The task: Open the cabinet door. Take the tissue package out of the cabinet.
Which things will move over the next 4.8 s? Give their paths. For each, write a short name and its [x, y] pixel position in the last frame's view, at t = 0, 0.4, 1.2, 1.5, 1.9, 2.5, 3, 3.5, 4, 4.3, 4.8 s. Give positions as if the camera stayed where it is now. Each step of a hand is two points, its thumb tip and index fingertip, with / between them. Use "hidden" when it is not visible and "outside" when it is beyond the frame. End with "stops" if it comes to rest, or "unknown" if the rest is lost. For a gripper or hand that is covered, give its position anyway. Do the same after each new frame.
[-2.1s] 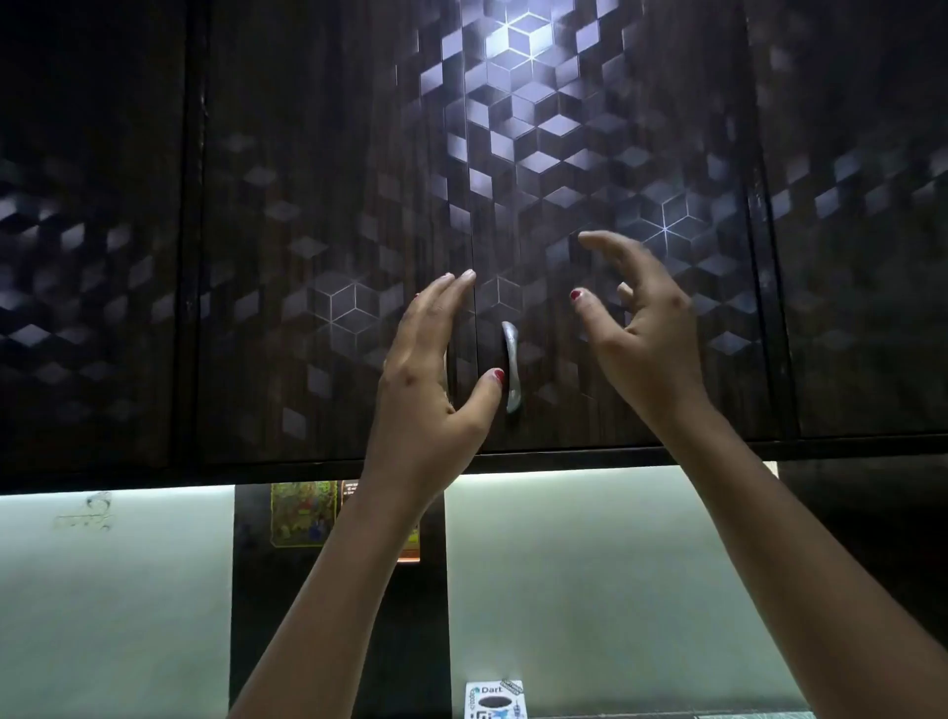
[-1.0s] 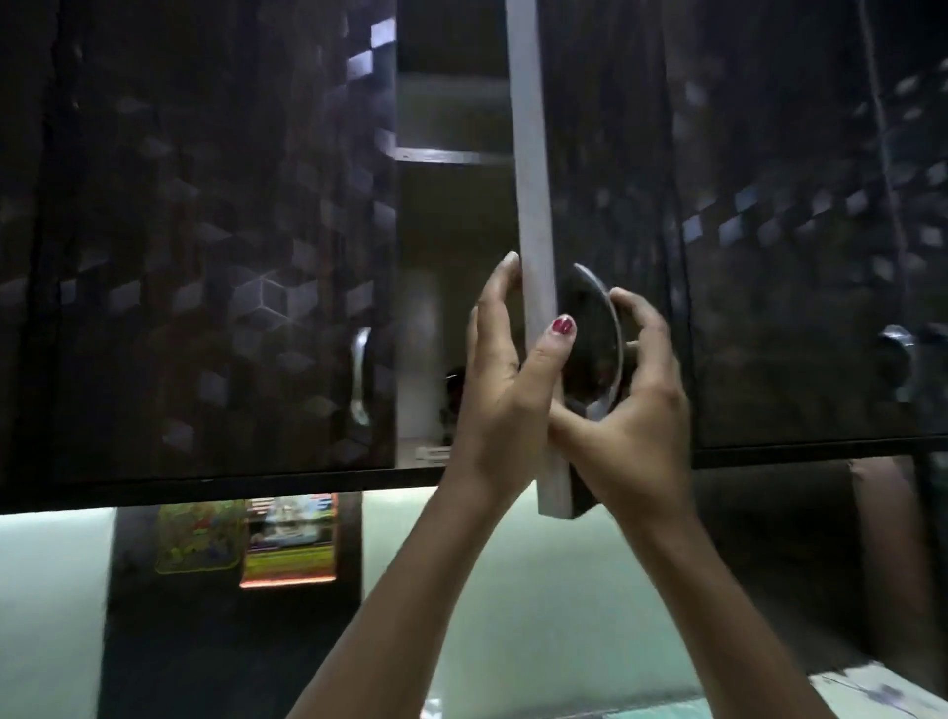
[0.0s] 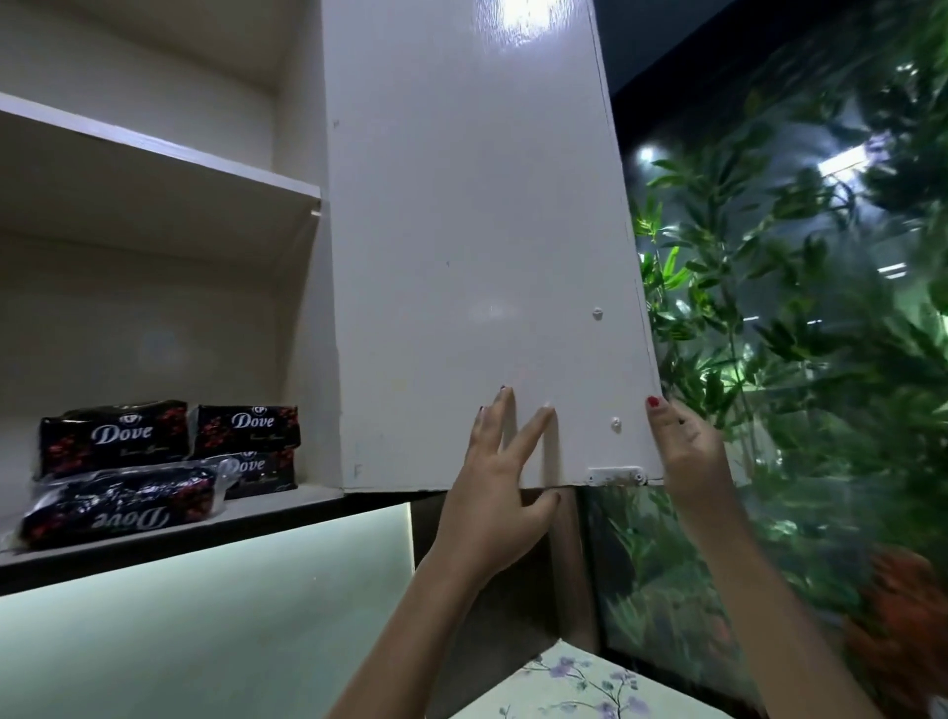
dark patterned cabinet door with white inside: [481, 245] [481, 249] outside outside outside outside outside outside outside outside hidden
black and clear Dove tissue package: [126, 504] [126, 504] [126, 504] [126, 504] [126, 504] [126, 504] [126, 504] [126, 504] [149, 501] [87, 468] outside
left hand: [559, 485]/[552, 397] [531, 505]/[538, 422] outside outside unknown
right hand: [644, 399]/[623, 407] [644, 398]/[668, 370] outside outside unknown

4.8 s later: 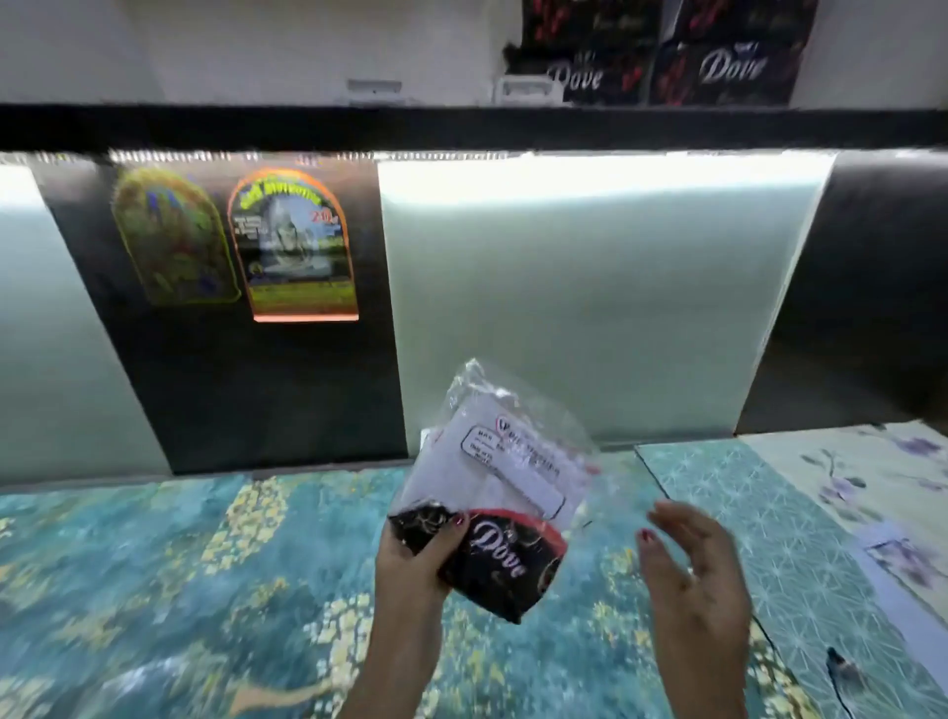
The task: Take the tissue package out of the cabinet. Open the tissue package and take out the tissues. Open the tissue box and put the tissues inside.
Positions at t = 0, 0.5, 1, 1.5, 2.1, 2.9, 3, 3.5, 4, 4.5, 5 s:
black and clear Dove tissue package: [493, 497] [502, 614] [498, 596] [472, 588] stops
stack of white tissues: [486, 474] [515, 607] [505, 595] [583, 509] [496, 582] [508, 530] stops
white tissue box with stickers and oval slot: [447, 449] [447, 449] [447, 449] [447, 449] [447, 449] [481, 463] [491, 470] [454, 575] [430, 580] [393, 590] [374, 574]
square tissue box lid with four feet: hidden hidden hidden hidden hidden hidden hidden [489, 603] [467, 599] [490, 580] [589, 571]
left hand: [467, 531]/[446, 493] [470, 621]/[456, 595] [460, 597]/[458, 578] [417, 593]/[412, 591] [407, 571]/[399, 562] [469, 499]/[465, 467] [471, 534]/[474, 488] [440, 662]/[422, 531] [422, 636]/[422, 534] [356, 605]/[404, 552] [334, 583]/[352, 584]
right hand: [633, 532]/[657, 504] [561, 587]/[541, 564] [521, 608]/[534, 599] [600, 515]/[602, 510] [506, 577]/[525, 573] [553, 538]/[570, 522] [535, 528]/[546, 503] [471, 582]/[479, 522] [446, 605]/[453, 522] [507, 583]/[466, 558] [609, 535]/[597, 550]

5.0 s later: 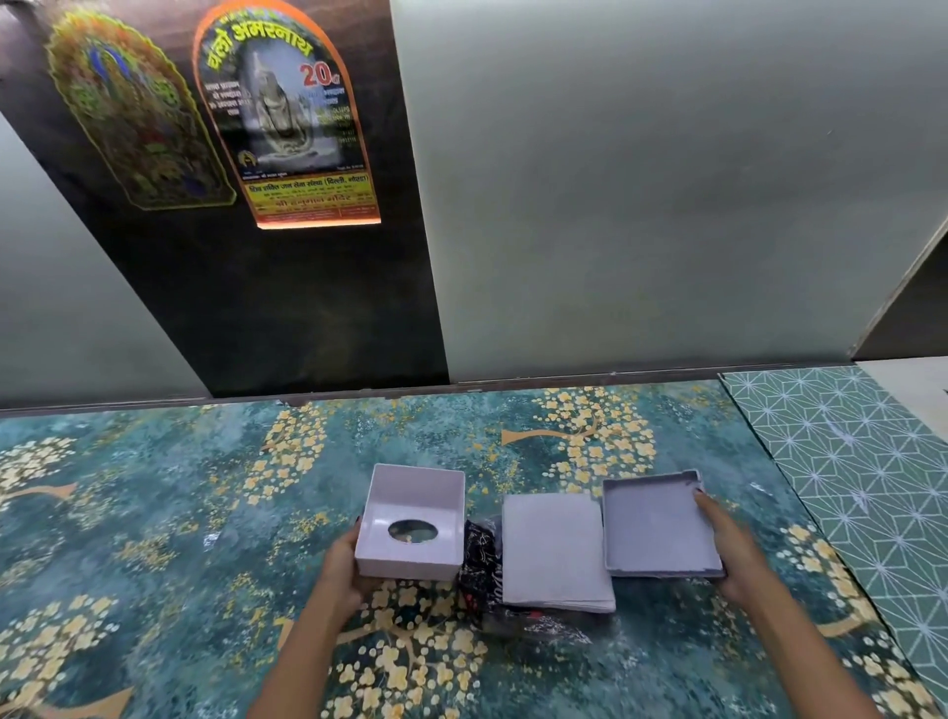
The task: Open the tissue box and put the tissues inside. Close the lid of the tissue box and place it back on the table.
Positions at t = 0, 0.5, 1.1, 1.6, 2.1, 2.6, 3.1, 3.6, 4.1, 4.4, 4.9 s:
stack of white tissues: [555, 551] [558, 548] [550, 512] [386, 516] [395, 504] [393, 503] [399, 514] [395, 524] [397, 538] [397, 538] hidden
white tissue box with stickers and oval slot: [413, 523] [392, 541] [392, 541] [392, 541] [392, 541] [392, 541] [392, 541] [392, 541] [392, 532] [389, 547] [383, 583]
square tissue box lid with four feet: [659, 525] [678, 537] [678, 537] [678, 537] [678, 537] [678, 537] [678, 537] [678, 537] [670, 518] [496, 442] [413, 531]
left hand: [372, 525]/[391, 526] [533, 549]/[526, 558] [521, 519]/[525, 513] [378, 520]/[372, 525] [395, 514]/[359, 492] [395, 533]/[397, 488] [390, 543]/[402, 499] [381, 525]/[385, 492] [362, 546]/[363, 523] [357, 552]/[360, 540] [374, 545]/[371, 510]
right hand: [691, 493]/[672, 505] [628, 540]/[627, 513] [608, 509]/[605, 489] [430, 512]/[423, 517] [444, 502]/[452, 463] [426, 547]/[436, 522] [419, 548]/[431, 519] [450, 522]/[452, 495] [635, 540]/[638, 551] [537, 475]/[517, 480] [451, 530]/[462, 540]

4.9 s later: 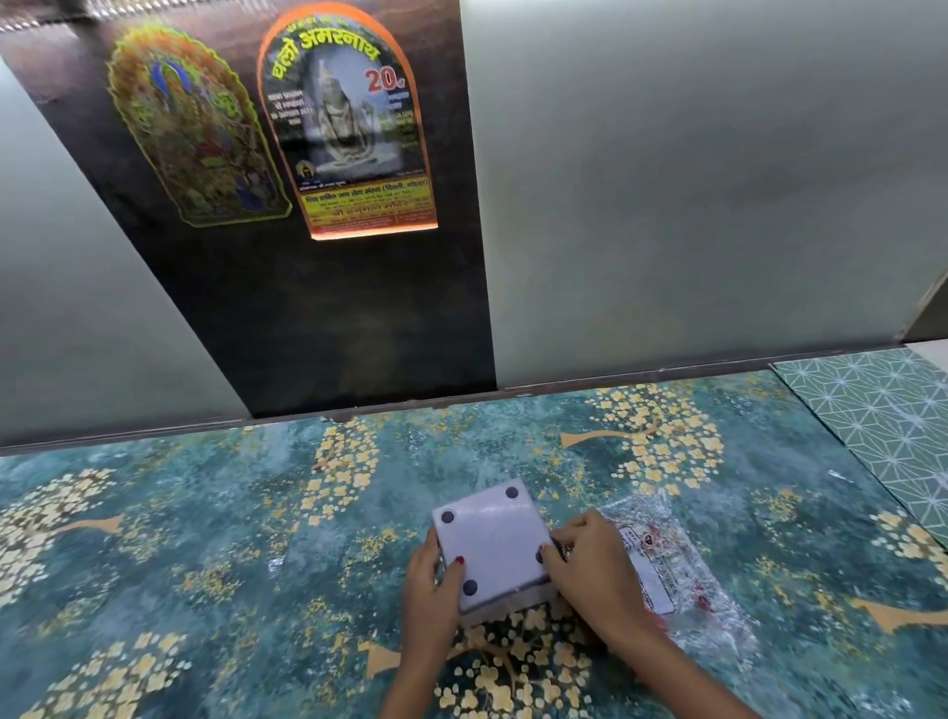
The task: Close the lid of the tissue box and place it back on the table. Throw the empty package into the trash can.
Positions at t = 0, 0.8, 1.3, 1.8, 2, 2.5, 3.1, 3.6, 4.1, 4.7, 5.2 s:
black and clear Dove tissue package: [667, 575] [667, 575] [667, 575] [667, 575] [667, 575] [667, 575] [667, 575] [667, 575] [667, 575] [674, 633] outside
white tissue box with stickers and oval slot: [504, 596] [500, 595] [502, 595] [468, 543] [479, 533] [524, 469] [504, 406] stops
left hand: [461, 559]/[450, 522] [450, 544]/[437, 512] [450, 550]/[431, 526] [438, 521]/[488, 511] [464, 514]/[514, 501] [475, 465]/[499, 484] [461, 423]/[462, 429] [463, 451]/[467, 449] [452, 454]/[456, 451] [606, 618]/[610, 549] outside
right hand: [544, 538]/[553, 547] [529, 540]/[534, 515] [529, 547]/[534, 528] [495, 530]/[505, 456] [506, 535]/[536, 471] [539, 452]/[566, 438] [519, 414]/[532, 409] [517, 434]/[526, 408] [479, 465]/[481, 426] [648, 620]/[632, 565] outside

